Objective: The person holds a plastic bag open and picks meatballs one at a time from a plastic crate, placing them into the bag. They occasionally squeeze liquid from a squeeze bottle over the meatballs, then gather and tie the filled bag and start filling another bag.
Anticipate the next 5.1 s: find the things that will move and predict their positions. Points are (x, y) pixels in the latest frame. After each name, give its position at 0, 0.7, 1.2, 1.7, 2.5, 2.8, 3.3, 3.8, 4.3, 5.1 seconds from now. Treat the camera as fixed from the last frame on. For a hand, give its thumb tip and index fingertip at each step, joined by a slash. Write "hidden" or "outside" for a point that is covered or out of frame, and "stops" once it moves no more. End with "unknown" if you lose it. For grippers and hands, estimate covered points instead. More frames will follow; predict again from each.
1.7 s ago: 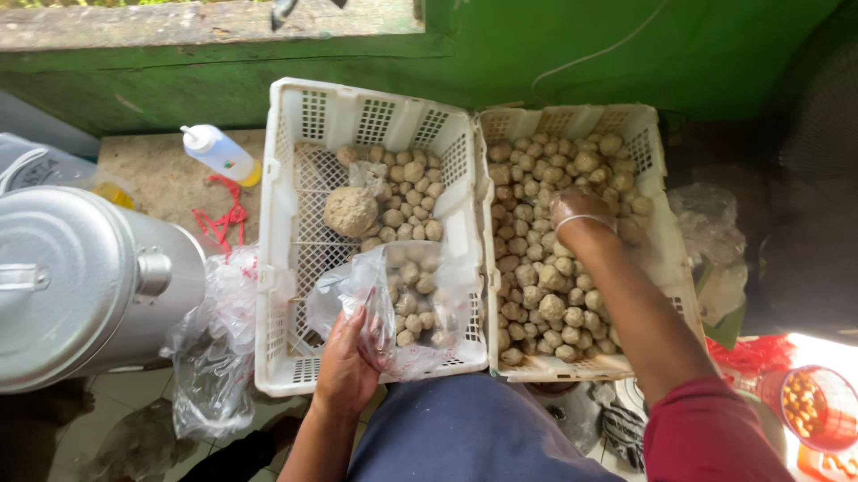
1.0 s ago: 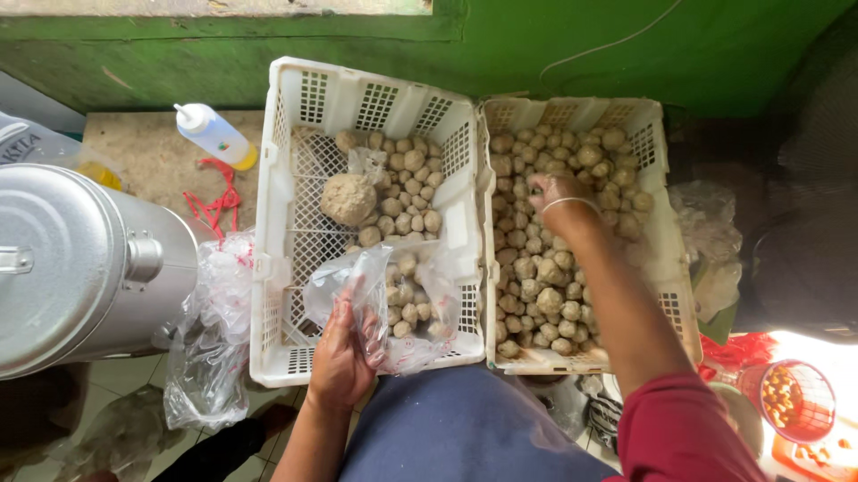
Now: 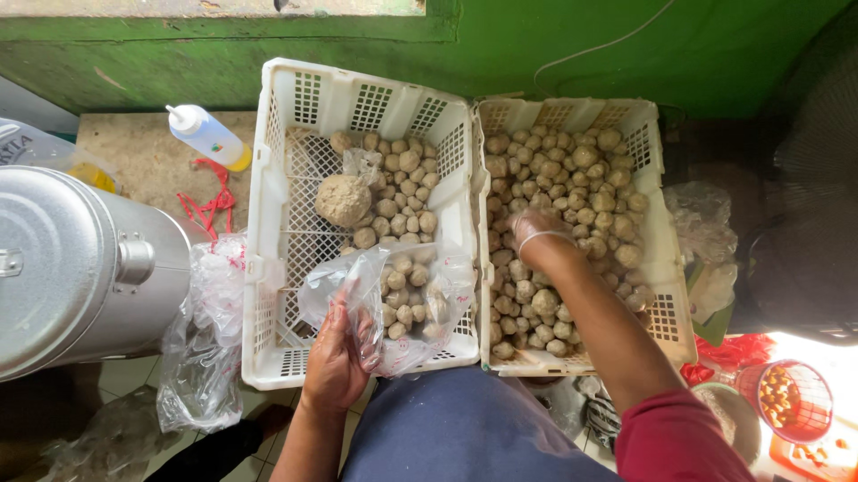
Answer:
right hand: (513, 240)/(506, 227) (544, 227)/(539, 216) (429, 296)/(413, 277) (523, 195)/(517, 194) (551, 202)/(551, 199) (436, 285)/(421, 267) (560, 196)/(563, 195) (561, 194)/(556, 178) (433, 307)/(420, 281) (438, 301)/(420, 277)

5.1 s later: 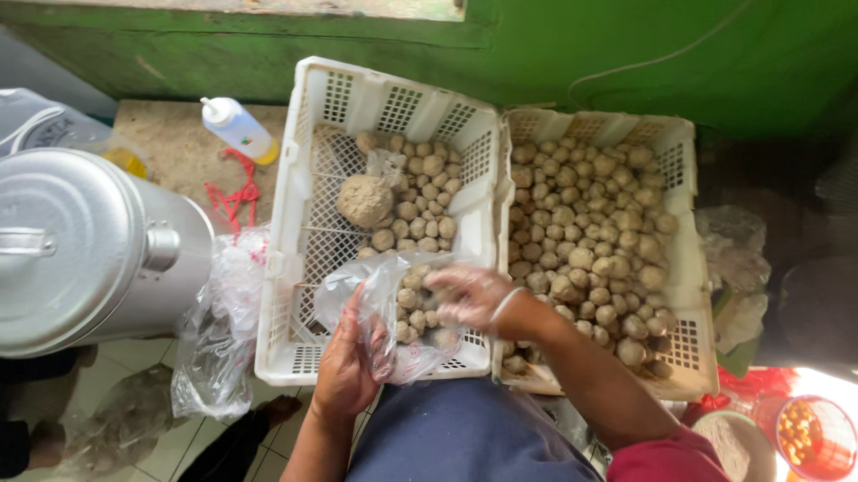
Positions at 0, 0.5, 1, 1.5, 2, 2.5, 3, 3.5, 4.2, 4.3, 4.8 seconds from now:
clear plastic bag of meatballs: (391, 313) (401, 309) (390, 312) (403, 312) (400, 310) (386, 312) (402, 309) (394, 315) (406, 313) (394, 316) (409, 317)
left hand: (347, 315)/(367, 284) (343, 314)/(364, 284) (339, 317)/(360, 285) (343, 317)/(369, 287) (344, 317)/(370, 287) (337, 317)/(362, 288) (382, 335)/(372, 287) (363, 324)/(377, 297) (359, 322)/(377, 294) stops
right hand: (451, 308)/(435, 282) (537, 215)/(533, 210) (523, 196)/(522, 197) (481, 258)/(479, 247) (569, 247)/(558, 231) (441, 299)/(432, 280) (571, 216)/(571, 212) (536, 226)/(530, 217) (480, 281)/(466, 264) (452, 302)/(437, 276) (571, 230)/(565, 216)

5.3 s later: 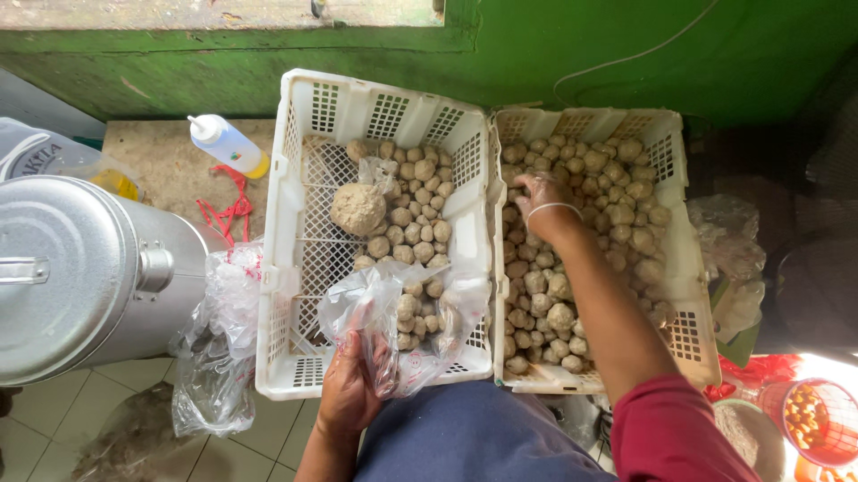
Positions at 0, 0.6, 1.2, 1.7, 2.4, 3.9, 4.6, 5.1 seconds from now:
left hand: (350, 333)/(371, 302) (350, 330)/(370, 299) (347, 330)/(367, 297) (341, 334)/(359, 302) (340, 337)/(359, 304) (350, 336)/(369, 304) (297, 329)/(318, 300) (376, 312)/(391, 306)
right hand: (517, 200)/(513, 185) (492, 271)/(475, 244) (493, 262)/(488, 246) (577, 202)/(576, 196) (479, 239)/(471, 230) (537, 173)/(532, 166) (473, 315)/(445, 274) (515, 332)/(515, 322)

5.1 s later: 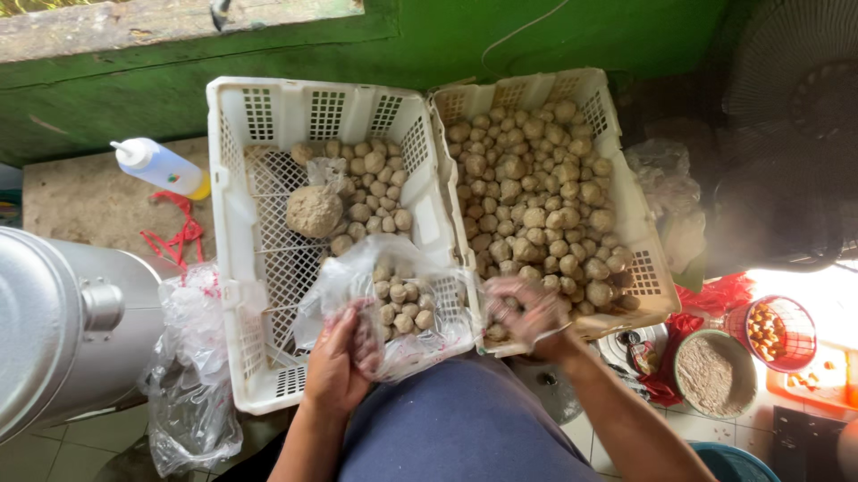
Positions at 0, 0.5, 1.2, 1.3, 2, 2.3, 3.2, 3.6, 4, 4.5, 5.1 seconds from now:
small meatball: hidden hidden hidden hidden hidden hidden hidden hidden hidden (494, 144) (427, 282)
left hand: (353, 310)/(367, 301) (337, 319)/(356, 293) (336, 316)/(361, 291) (336, 316)/(361, 291) (332, 317)/(357, 291) (333, 317)/(356, 290) (336, 324)/(359, 296) (327, 328)/(352, 299) stops
right hand: (492, 303)/(490, 294) (521, 234)/(523, 221) (552, 248)/(540, 227) (560, 248)/(541, 224) (511, 252)/(498, 233) (532, 241)/(534, 235) (476, 198)/(471, 192) (434, 264)/(430, 265) (523, 197)/(523, 195) (490, 167)/(487, 161) (444, 274)/(422, 260)

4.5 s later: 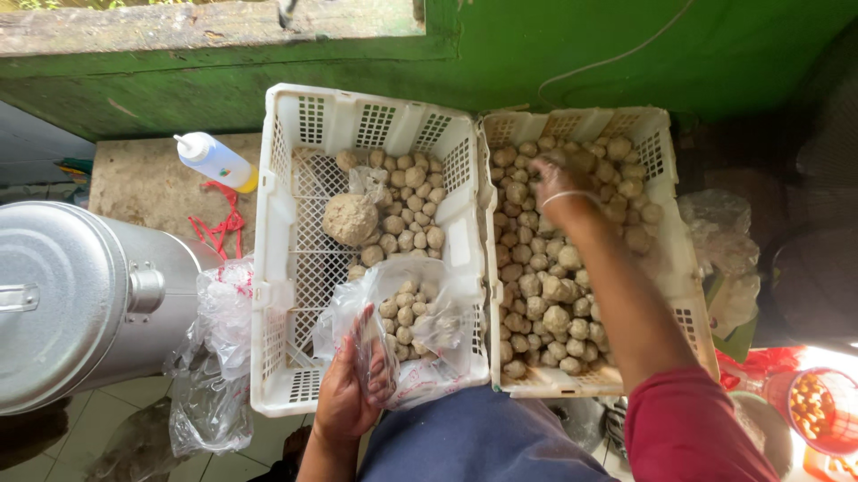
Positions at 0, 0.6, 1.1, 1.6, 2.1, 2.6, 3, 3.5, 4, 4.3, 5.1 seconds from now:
clear plastic bag of meatballs: (399, 328) (403, 327) (401, 330) (401, 331) (410, 322) (394, 333) (406, 332) (398, 331) (400, 331) (400, 333) (372, 345)
small meatball: (539, 170) (450, 304) hidden hidden hidden hidden hidden hidden hidden hidden hidden
small meatball: hidden hidden hidden hidden hidden hidden hidden (526, 182) (427, 316) hidden hidden
left hand: (345, 336)/(370, 308) (343, 336)/(367, 309) (343, 336)/(368, 307) (344, 336)/(369, 307) (368, 315)/(393, 284) (352, 336)/(380, 305) (351, 336)/(377, 304) (351, 334)/(375, 305) (350, 337)/(376, 308) (372, 337)/(400, 317) (452, 396)/(429, 345)
right hand: (531, 193)/(529, 186) (468, 299)/(448, 280) (509, 206)/(511, 210) (476, 233)/(468, 228) (536, 188)/(529, 176) (536, 177)/(533, 168) (546, 183)/(541, 174) (519, 193)/(521, 174) (446, 313)/(427, 294) (518, 192)/(496, 174) (487, 315)/(477, 288)

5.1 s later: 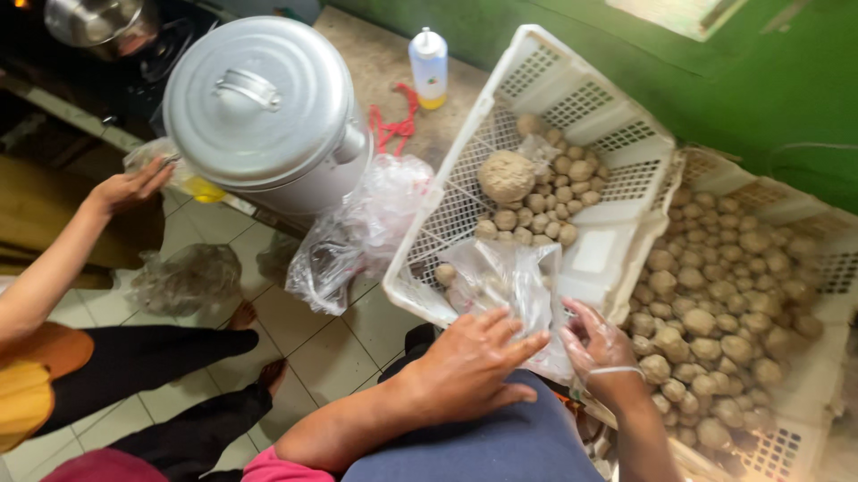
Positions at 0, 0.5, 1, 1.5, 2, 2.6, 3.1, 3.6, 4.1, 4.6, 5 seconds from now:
clear plastic bag of meatballs: (507, 295) (493, 277) stops
empty clear plastic bag: (375, 208) (375, 208) (383, 206) (468, 112) (587, 224) (592, 287) (620, 287) (556, 271) (527, 278) (540, 286) (533, 276)
left hand: (520, 382)/(526, 326) (327, 260)/(319, 252) (397, 257)/(368, 214) (423, 218)/(419, 216) (381, 229)/(368, 204) (521, 286)/(522, 279) (498, 283)/(511, 236) (488, 254)/(503, 226) (401, 249)/(388, 212) (441, 367)/(477, 332) (466, 386)/(479, 319)
right hand: (565, 333)/(567, 303) (633, 299)/(658, 287) (411, 205)/(393, 153) (551, 79)/(551, 78) (640, 252)/(640, 258) (625, 293)/(644, 280) (729, 273)/(706, 276) (626, 279)/(692, 240) (602, 308)/(592, 280) (590, 290)/(565, 245) (557, 184)/(554, 174)

